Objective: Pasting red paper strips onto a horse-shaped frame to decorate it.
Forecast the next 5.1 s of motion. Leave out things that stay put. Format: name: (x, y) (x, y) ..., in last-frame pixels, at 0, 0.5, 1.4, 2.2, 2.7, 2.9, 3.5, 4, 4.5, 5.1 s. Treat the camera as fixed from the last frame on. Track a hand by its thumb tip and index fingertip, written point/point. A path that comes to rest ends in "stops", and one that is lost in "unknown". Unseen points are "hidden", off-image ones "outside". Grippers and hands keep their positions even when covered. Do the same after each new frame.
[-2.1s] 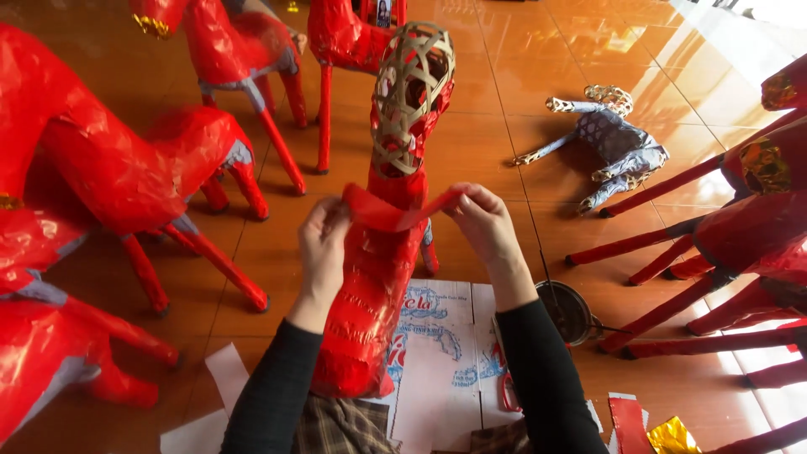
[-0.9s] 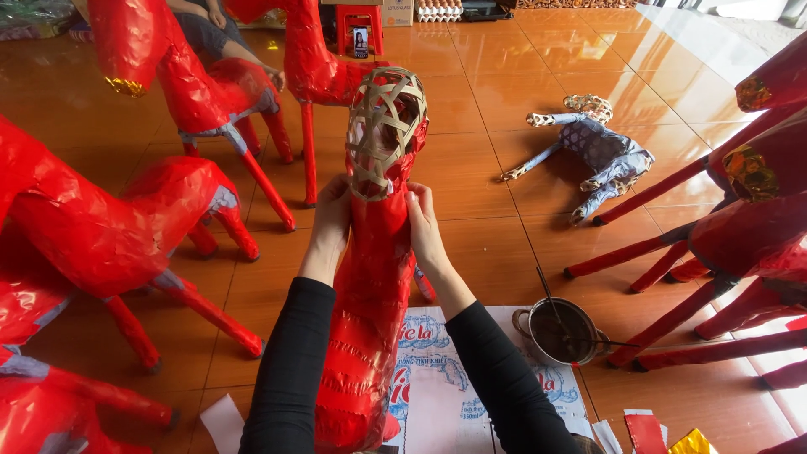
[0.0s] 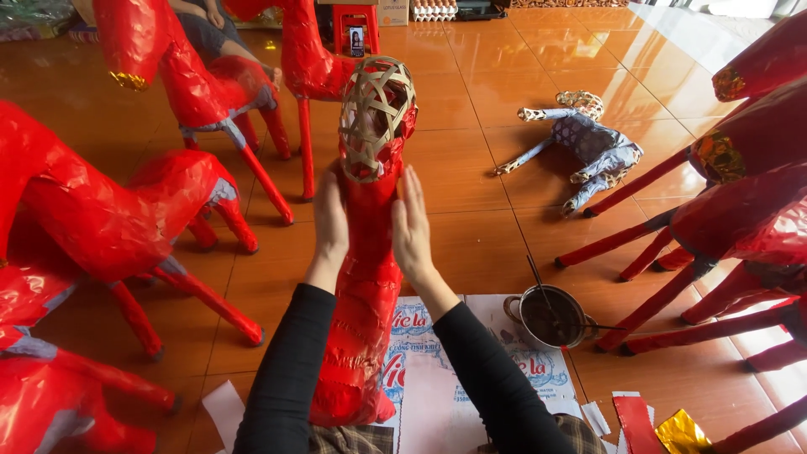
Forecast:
red paper strip: hidden hidden hidden (644, 431) (577, 381) (470, 388) (419, 448) (418, 445) (436, 404) (422, 418)
thin glue brush: (599, 327) (599, 327) (599, 327) (599, 327) (599, 327) (599, 327) (586, 332) (542, 360) (522, 360) (429, 396)
left hand: (337, 169)/(353, 151) (342, 162)/(363, 147) (375, 269)/(369, 239) (478, 427)/(472, 417) (501, 413)/(489, 408) (461, 400)/(468, 406) outside/(426, 449) (414, 453)/(406, 430) (431, 409)/(424, 398) (419, 410)/(409, 415)
right hand: (398, 200)/(404, 167) (387, 192)/(396, 162) (436, 333)/(439, 315) outside (549, 402)/(545, 395) (455, 433)/(456, 435) (594, 333)/(589, 319) (543, 375)/(545, 371) (524, 371)/(517, 378) (454, 418)/(446, 411)

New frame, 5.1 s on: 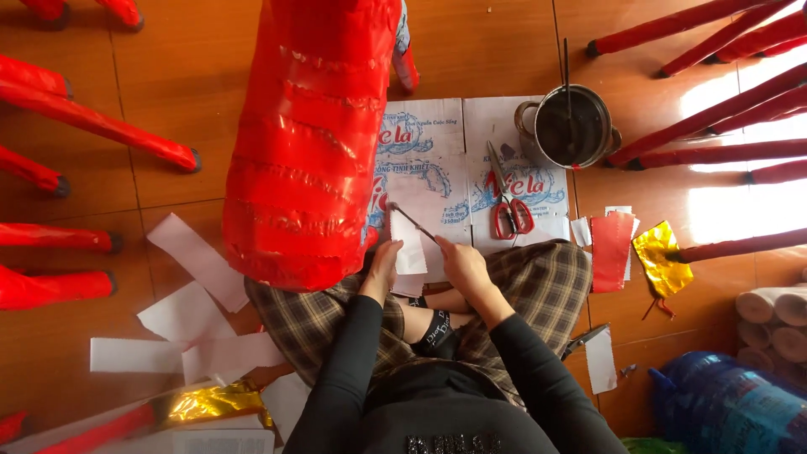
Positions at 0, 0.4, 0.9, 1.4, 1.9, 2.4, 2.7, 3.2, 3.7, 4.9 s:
red paper strip: (407, 242) (409, 249) (408, 233) (405, 230) (407, 233) (408, 237) (408, 228) (461, 217) (348, 71) outside
thin glue brush: (416, 224) (439, 264) (455, 284) (447, 249) (431, 230) (420, 220) (509, 195) (566, 166) stops
left hand: (404, 238)/(392, 238) (402, 245)/(400, 242) (400, 243)/(396, 242) (404, 246)/(395, 243) (398, 257)/(389, 245) (395, 271)/(408, 257) (397, 267)/(405, 257) (449, 228)/(454, 218) (251, 79)/(258, 71) outside
right hand: (443, 246)/(434, 238) (470, 286)/(462, 278) (482, 312)/(474, 303) (478, 283)/(468, 268) (456, 272)/(447, 247) (450, 260)/(436, 236) (534, 220)/(529, 204) (482, 222)/(483, 178) (486, 8)/(487, 9) outside

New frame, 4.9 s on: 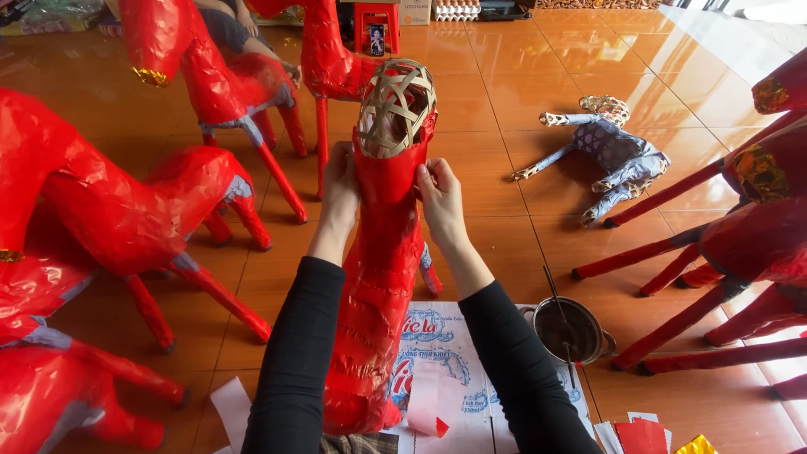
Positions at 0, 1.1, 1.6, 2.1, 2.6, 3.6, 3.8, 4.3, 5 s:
red paper strip: (641, 438) (641, 438) (641, 438) (641, 438) (641, 438) outside outside (444, 392) (429, 448)
left hand: (349, 150)/(361, 157) (364, 154)/(369, 146) (338, 148)/(347, 139) (328, 128)/(336, 129) (480, 378)/(493, 347) (484, 432)/(481, 421) (480, 438)/(479, 424) (442, 406)/(452, 406) outside/(422, 430)
right hand: (423, 166)/(417, 171) (412, 167)/(407, 156) (427, 156)/(436, 146) (453, 158)/(462, 143) (594, 413)/(598, 404) outside outside (440, 445)/(445, 441) (574, 366)/(576, 371)

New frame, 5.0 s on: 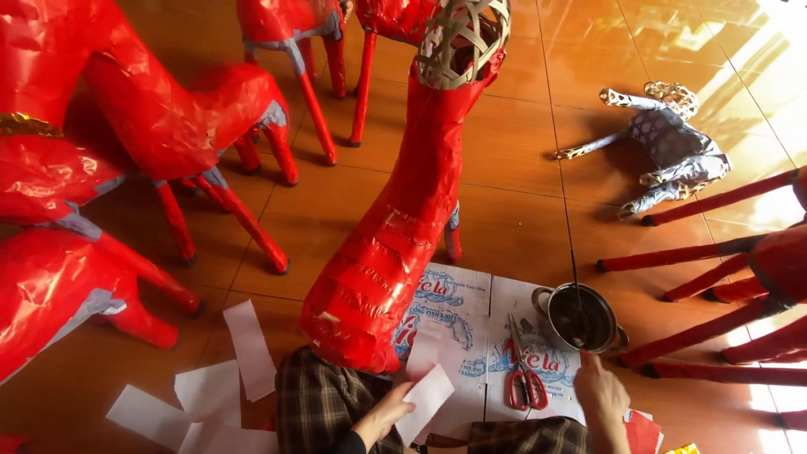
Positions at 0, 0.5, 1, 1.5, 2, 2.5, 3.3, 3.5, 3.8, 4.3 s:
red paper strip: (424, 402) (433, 355) (423, 377) (424, 372) (423, 370) (420, 373) (433, 354) (450, 336) (466, 314) (482, 316)
thin glue brush: (583, 347) (547, 344) (437, 365) (437, 419) (452, 407) (434, 355) (474, 325) (487, 345) (528, 362) (526, 362)
left hand: (413, 406)/(421, 385) (424, 358)/(424, 353) (418, 372)/(417, 368) (415, 377)/(410, 380) (414, 372)/(411, 377) (416, 376)/(410, 379) (429, 355)/(431, 356) (442, 324)/(448, 324) (456, 308)/(461, 308) (469, 316)/(478, 316)
right hand: (589, 355)/(589, 360) (544, 362)/(536, 364) (458, 389)/(453, 380) (459, 449)/(455, 437) (473, 446)/(468, 433) (450, 391)/(441, 370) (485, 364)/(485, 347) (508, 395)/(503, 375) (545, 414)/(541, 397) (509, 341)/(504, 328)

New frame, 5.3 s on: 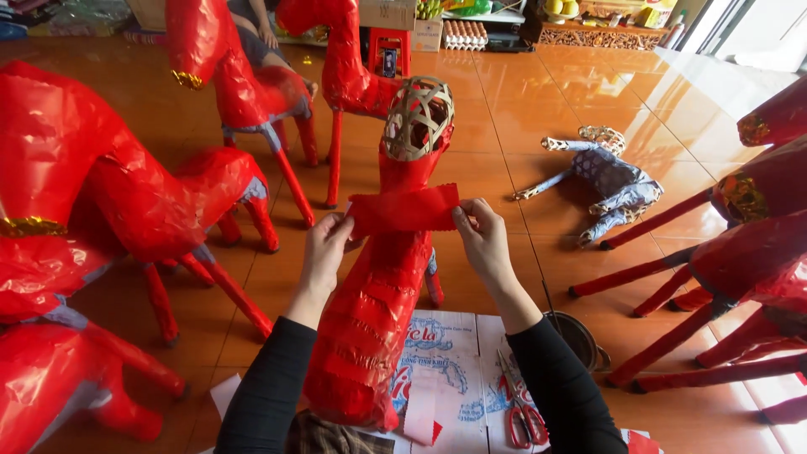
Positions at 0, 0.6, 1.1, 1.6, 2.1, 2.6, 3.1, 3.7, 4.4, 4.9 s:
red paper strip: (403, 209) (410, 151) (409, 151) (406, 156) (409, 152) (413, 153) (413, 144) stops
red paper strip with white back: (422, 409) (422, 409) (422, 409) (422, 409) (422, 409) (422, 409) (422, 409) (422, 409) (460, 385) (426, 403)
thin glue brush: (511, 385) (511, 385) (511, 385) (511, 385) (511, 385) (511, 385) (511, 385) (511, 385) (511, 385) (521, 366)
left hand: (355, 218)/(358, 228) (365, 131)/(374, 148) (374, 127)/(385, 144) (389, 143)/(387, 140) (371, 128)/(375, 125) (385, 139)/(389, 136) (351, 159)/(365, 157) outside (433, 394)/(452, 400) (426, 434)/(433, 437)
right hand: (457, 207)/(450, 215) (451, 152)/(438, 169) (441, 146)/(435, 164) (440, 157)/(434, 166) (449, 134)/(473, 123) (438, 178)/(445, 147) (472, 211)/(480, 179) (436, 445)/(444, 450) (464, 400)/(468, 403) (521, 363)/(531, 360)

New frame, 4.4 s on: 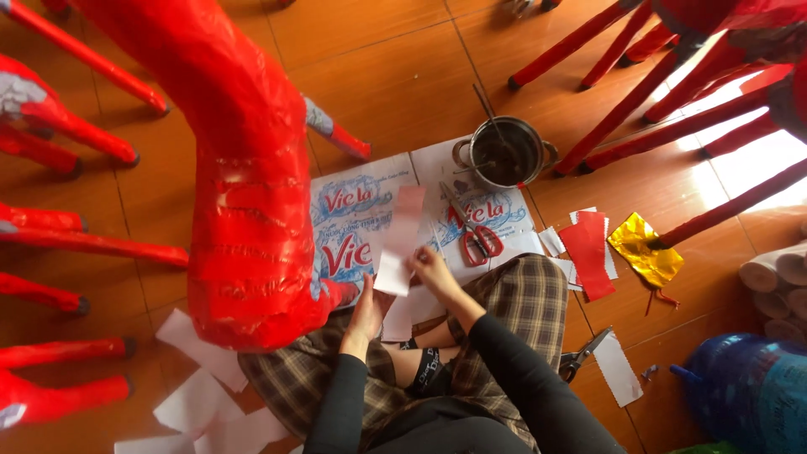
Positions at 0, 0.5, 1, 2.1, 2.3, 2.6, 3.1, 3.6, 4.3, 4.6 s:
red paper strip with white back: (400, 242) (374, 267) (385, 276) (380, 283) (385, 290) (388, 291) (394, 284) (384, 283) (381, 272) (377, 257)
thin glue brush: (464, 223) (457, 199) (478, 169) (400, 253) (385, 258) (400, 296) (428, 340) (385, 256) (450, 215) (500, 180)
left hand: (368, 269)/(393, 262) (380, 297)/(389, 295) (384, 293)/(387, 284) (380, 289)/(373, 285) (383, 298)/(373, 297) (387, 300)/(384, 300) (388, 299)/(386, 303) (379, 308)/(367, 298) (383, 306)/(383, 301) (381, 272)/(387, 267)
right hand: (406, 257)/(411, 258) (457, 198)/(468, 188) (489, 176)/(499, 185) (424, 272)/(413, 260) (410, 276)/(399, 267) (428, 318)/(415, 307) (449, 361)/(442, 352) (410, 283)/(394, 263) (446, 247)/(443, 226) (499, 182)/(499, 189)

